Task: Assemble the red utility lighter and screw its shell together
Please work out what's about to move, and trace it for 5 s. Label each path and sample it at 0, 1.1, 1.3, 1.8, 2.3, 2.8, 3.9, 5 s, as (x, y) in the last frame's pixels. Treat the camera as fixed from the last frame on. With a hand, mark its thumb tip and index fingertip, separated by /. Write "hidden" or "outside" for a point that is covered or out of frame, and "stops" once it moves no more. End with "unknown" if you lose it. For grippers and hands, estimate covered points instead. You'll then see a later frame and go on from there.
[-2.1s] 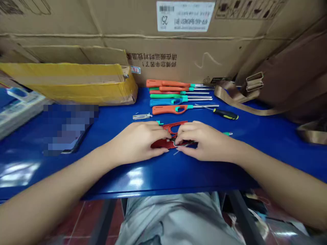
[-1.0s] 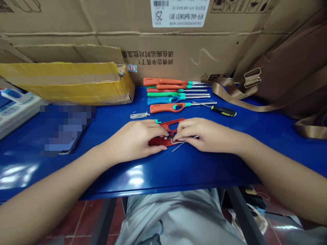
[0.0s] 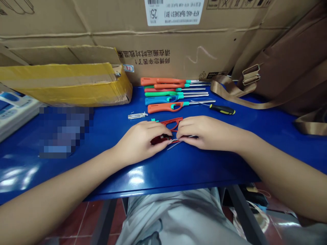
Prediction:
left hand: (170, 141)/(173, 138) (171, 141)/(173, 143) (170, 143)/(173, 144) stops
right hand: (181, 139)/(179, 145) (181, 139)/(178, 146) (181, 138)/(178, 145) (181, 139)/(178, 145) (181, 139)/(179, 145) (177, 141)/(177, 144) (178, 142)/(178, 144) (187, 140)/(185, 146)

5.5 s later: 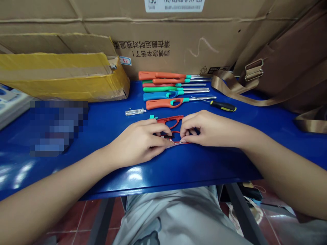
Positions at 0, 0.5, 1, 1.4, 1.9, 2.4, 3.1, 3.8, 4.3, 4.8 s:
teal plastic trigger: (152, 118) (152, 118) (152, 118) (151, 118) (154, 113) (153, 112) (170, 132) (168, 125) (176, 135) (177, 135)
left hand: (167, 146)/(174, 147) (146, 109)/(147, 109) (134, 107)/(132, 108) (148, 120)/(147, 122) (148, 116)/(148, 118) (147, 115)/(148, 116) (168, 129)/(167, 132) (165, 130)/(166, 129) (165, 136)/(168, 135) (164, 136)/(166, 135)
right hand: (185, 139)/(185, 143) (178, 133)/(182, 136) (176, 134)/(181, 138) (175, 135)/(182, 138) (177, 130)/(178, 133) (177, 128)/(172, 128) (172, 136)/(170, 137) (174, 128)/(171, 129) (188, 136)/(185, 141) (188, 136)/(188, 141)

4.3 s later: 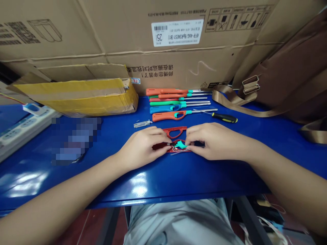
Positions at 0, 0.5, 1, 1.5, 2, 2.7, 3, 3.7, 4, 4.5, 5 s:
left hand: (170, 146)/(172, 145) (169, 146)/(171, 145) (168, 145)/(171, 145) (169, 146)/(172, 144) (171, 149)/(175, 145) (173, 153)/(176, 147) (173, 153)/(178, 148) (174, 154)/(178, 148) (173, 154)/(178, 149) (173, 153)/(179, 144) (173, 152)/(178, 143)

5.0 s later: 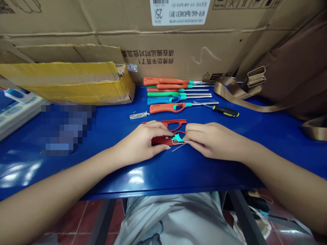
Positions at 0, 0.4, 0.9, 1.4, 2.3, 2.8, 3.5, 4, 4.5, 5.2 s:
left hand: (170, 146)/(176, 136) (169, 146)/(175, 137) (169, 146)/(174, 138) (169, 147)/(181, 141) (168, 146)/(181, 141) (169, 146)/(182, 143) (170, 148)/(178, 143) (169, 148)/(181, 143) stops
right hand: (187, 140)/(188, 144) (188, 140)/(188, 143) (188, 142)/(188, 146) (188, 141)/(188, 147) (186, 141)/(183, 144) (186, 141)/(185, 144) (188, 142)/(185, 144) (192, 140)/(192, 141) (189, 141)/(196, 143) (188, 139)/(194, 142)

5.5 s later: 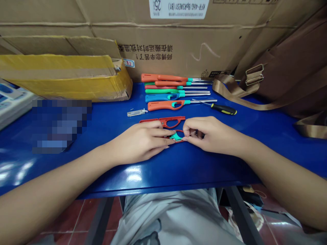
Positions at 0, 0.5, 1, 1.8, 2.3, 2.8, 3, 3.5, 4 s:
small clear gas tank with valve: (136, 112) (136, 112) (136, 112) (136, 112) (136, 112) (148, 117) (161, 130) stops
left hand: (167, 146)/(177, 143) (168, 147)/(179, 143) (168, 147)/(180, 142) (169, 146)/(179, 142) (141, 115)/(140, 109) (153, 117)/(153, 122) (165, 127)/(161, 139) (165, 122)/(162, 135) (170, 126)/(165, 135)
right hand: (186, 138)/(192, 140) (189, 139)/(189, 140) (185, 137)/(189, 138) (185, 139)/(187, 139) (181, 136)/(183, 137) (179, 137)/(178, 141) (175, 134)/(173, 136) (177, 133)/(174, 136) (178, 134)/(174, 137)

